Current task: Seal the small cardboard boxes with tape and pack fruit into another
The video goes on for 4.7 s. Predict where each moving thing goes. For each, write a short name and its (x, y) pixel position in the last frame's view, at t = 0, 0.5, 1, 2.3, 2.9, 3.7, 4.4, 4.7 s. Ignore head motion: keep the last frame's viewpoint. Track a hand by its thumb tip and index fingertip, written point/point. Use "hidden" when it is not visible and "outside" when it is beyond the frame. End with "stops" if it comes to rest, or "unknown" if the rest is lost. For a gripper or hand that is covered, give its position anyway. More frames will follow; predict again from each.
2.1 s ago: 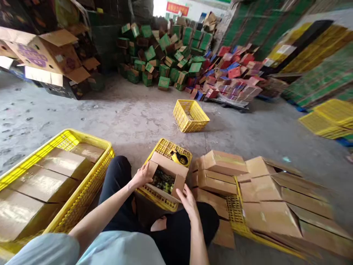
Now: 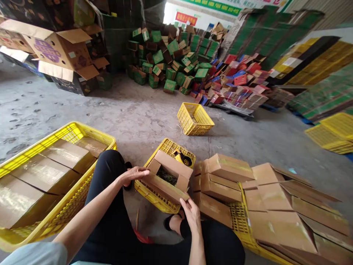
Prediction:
left hand: (149, 172)/(150, 173) (150, 178)/(149, 174) (149, 176)/(148, 171) (150, 183)/(157, 178) (150, 183)/(157, 179) (150, 184)/(157, 178) (149, 173)/(154, 170) (147, 164)/(149, 163)
right hand: (182, 199)/(182, 193) (181, 197)/(181, 195) (182, 197)/(186, 192) (182, 192)/(188, 183) (189, 185)/(192, 177) unknown

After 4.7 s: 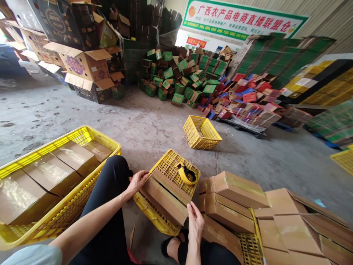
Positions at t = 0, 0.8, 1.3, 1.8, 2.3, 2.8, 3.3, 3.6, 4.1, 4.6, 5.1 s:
left hand: (148, 174)/(150, 173) (148, 178)/(151, 175) (148, 178)/(151, 176) (150, 177)/(150, 177) (150, 177)/(151, 174) (151, 177)/(153, 174) (152, 179)/(153, 172) (153, 179)/(153, 173) (155, 180)/(153, 173) stops
right hand: (189, 203)/(190, 202) (189, 203)/(187, 204) (188, 207)/(185, 204) (187, 208)/(185, 205) (186, 209)/(189, 204) (185, 207)/(186, 206) (185, 207)/(188, 205) (186, 207)/(188, 205) (186, 206)/(187, 205) (188, 198)/(192, 197) (181, 171)/(184, 175)

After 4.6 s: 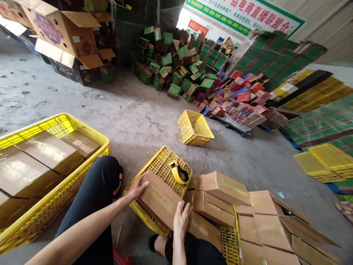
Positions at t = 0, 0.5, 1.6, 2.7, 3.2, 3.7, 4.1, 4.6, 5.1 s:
yellow tape dispenser: (179, 174) (180, 170) (167, 198) (164, 197) stops
left hand: (148, 181)/(147, 173) (149, 182)/(148, 173) (150, 176)/(150, 169) (156, 179)/(155, 182) (156, 183)/(152, 183) (153, 181)/(152, 181) (153, 179)/(152, 182) (152, 171)/(152, 177) (154, 183)/(154, 182)
right hand: (181, 201)/(184, 197) (175, 170)/(178, 174) (170, 193)/(168, 195) (165, 192)/(164, 195) (163, 193)/(163, 195) (163, 192)/(164, 195) (163, 191)/(166, 199) unknown

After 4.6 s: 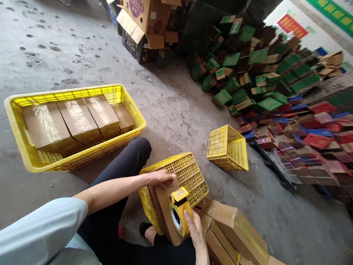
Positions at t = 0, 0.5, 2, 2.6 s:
left hand: (177, 176)/(173, 182) (175, 190)/(175, 189) (170, 173)/(169, 174) (165, 164)/(162, 165)

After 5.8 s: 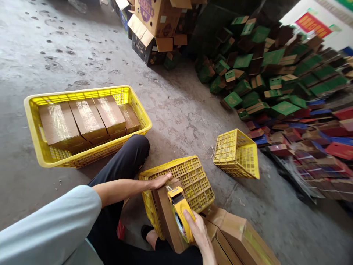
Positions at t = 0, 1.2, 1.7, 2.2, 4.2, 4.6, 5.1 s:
small brown cardboard box: (173, 214) (175, 217) (176, 217) (177, 221) (176, 220) (175, 221) (177, 221)
yellow tape dispenser: (183, 214) (186, 226) (189, 233) (188, 235) hidden outside outside
left hand: (170, 178)/(177, 178) (167, 210)/(179, 196) (166, 212)/(178, 196) (168, 222)/(181, 203) (168, 239)/(185, 214) (169, 252)/(187, 225) (170, 250)/(187, 225)
right hand: (184, 208)/(182, 216) (187, 219)/(186, 226) (189, 229)/(189, 235) (188, 230)/(189, 237) unknown

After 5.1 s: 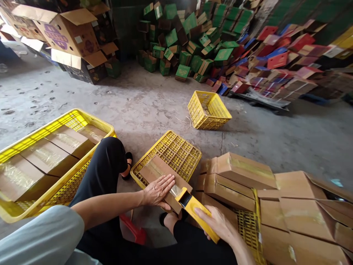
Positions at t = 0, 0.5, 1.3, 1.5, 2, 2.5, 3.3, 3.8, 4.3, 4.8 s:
small brown cardboard box: (164, 183) (165, 183) (165, 183) (166, 184) (166, 184) (166, 184) (164, 181) (167, 195) (147, 184) (154, 186)
yellow tape dispenser: (197, 213) (198, 214) (205, 224) (207, 225) (220, 243) (207, 229) (201, 221) (198, 219) (178, 196) (180, 208)
left hand: (170, 210)/(175, 182) (175, 222)/(183, 192) (181, 229)/(188, 198) (181, 228)/(188, 198) (180, 230)/(189, 201) (177, 199)/(178, 178) (150, 152)/(149, 162) (152, 163)/(153, 173) (143, 190)/(162, 172) (146, 187)/(162, 178)
right hand: (195, 207)/(200, 217) (194, 206)/(199, 217) (203, 217)/(210, 230) (203, 217)/(209, 230) (216, 236)/(224, 248) (204, 222)/(209, 233) (195, 217)/(204, 224) (190, 208)/(204, 222) (171, 184)/(181, 199) (175, 197)/(181, 212)

